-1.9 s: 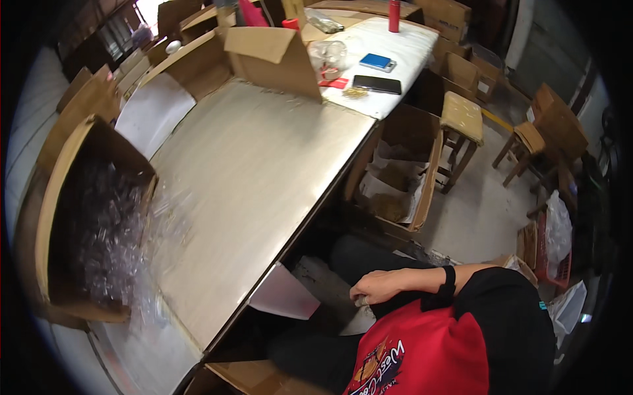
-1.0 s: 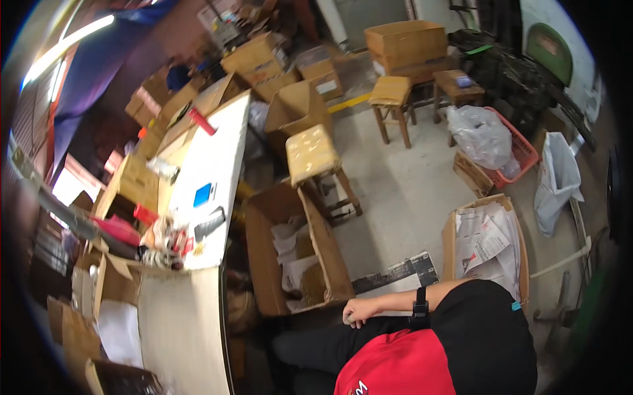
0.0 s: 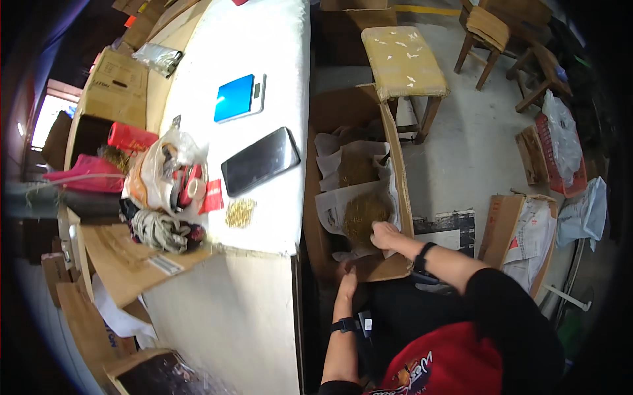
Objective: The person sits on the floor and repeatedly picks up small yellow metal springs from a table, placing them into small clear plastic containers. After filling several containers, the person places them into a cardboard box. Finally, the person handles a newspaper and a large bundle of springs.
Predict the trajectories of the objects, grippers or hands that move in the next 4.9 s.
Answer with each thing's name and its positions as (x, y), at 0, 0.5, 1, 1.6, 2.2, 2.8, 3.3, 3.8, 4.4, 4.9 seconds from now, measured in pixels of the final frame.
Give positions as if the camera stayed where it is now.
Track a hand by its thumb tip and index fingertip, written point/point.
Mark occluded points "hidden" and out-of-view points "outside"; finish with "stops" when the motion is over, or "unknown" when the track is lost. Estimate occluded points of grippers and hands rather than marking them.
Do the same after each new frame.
printed newspaper sheet: (341, 210) (341, 210) (341, 214) (345, 219) (349, 215) (451, 206) outside outside (228, 379) (245, 363)
bundle of yellow metal springs: (364, 217) (364, 217) (357, 215) (361, 221) (351, 211) (460, 204) outside outside (229, 375) (248, 371)
left hand: (353, 264)/(348, 258) (350, 246)/(336, 244) (337, 255)/(335, 256) (338, 250)/(335, 249) (349, 247)/(349, 248) (434, 278)/(430, 276) outside outside (265, 390)/(245, 394) (304, 371)/(286, 389)
right hand: (376, 236)/(379, 228) (387, 200)/(392, 192) (375, 187)/(378, 180) (386, 232)/(391, 229) (380, 202)/(382, 200) (526, 163)/(511, 157) (327, 366)/(316, 351) (224, 365)/(228, 367) (227, 354)/(212, 335) (246, 360)/(247, 351)

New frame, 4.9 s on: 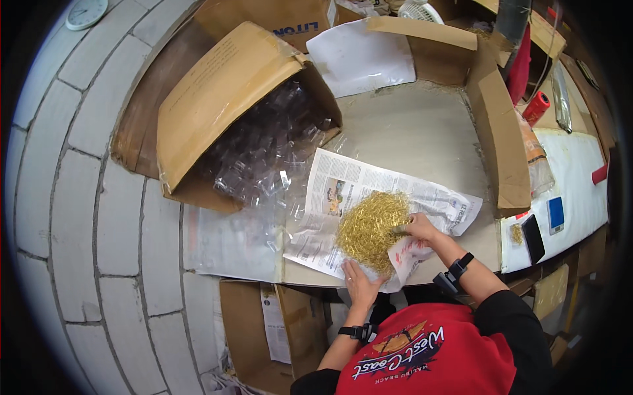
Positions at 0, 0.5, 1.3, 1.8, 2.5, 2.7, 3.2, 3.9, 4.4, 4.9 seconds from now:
printed newspaper sheet: (371, 219) (358, 238) (377, 219) (377, 216) (303, 241) (293, 264) (274, 306) (191, 386) outside outside
bundle of yellow metal springs: (373, 229) (386, 206) (433, 135) (433, 135) (433, 135) (433, 135) (433, 135) hidden hidden hidden
black-handled pronged hand rake: hidden hidden hidden hidden hidden hidden hidden hidden outside (244, 381)
left hand: (384, 277)/(350, 261) (385, 282)/(353, 263) (324, 267)/(311, 267) (323, 205)/(318, 196) (241, 261)/(233, 247) (238, 295)/(216, 287) (270, 340)/(244, 343) outside outside outside
right hand: (396, 232)/(396, 226) (438, 200)/(425, 193) (432, 240)/(430, 218) (464, 233)/(458, 225) (414, 280)/(411, 266) (395, 296)/(392, 284) (379, 307)/(369, 301) (241, 365)/(224, 372) (220, 379)/(214, 384) (246, 374)/(240, 375)

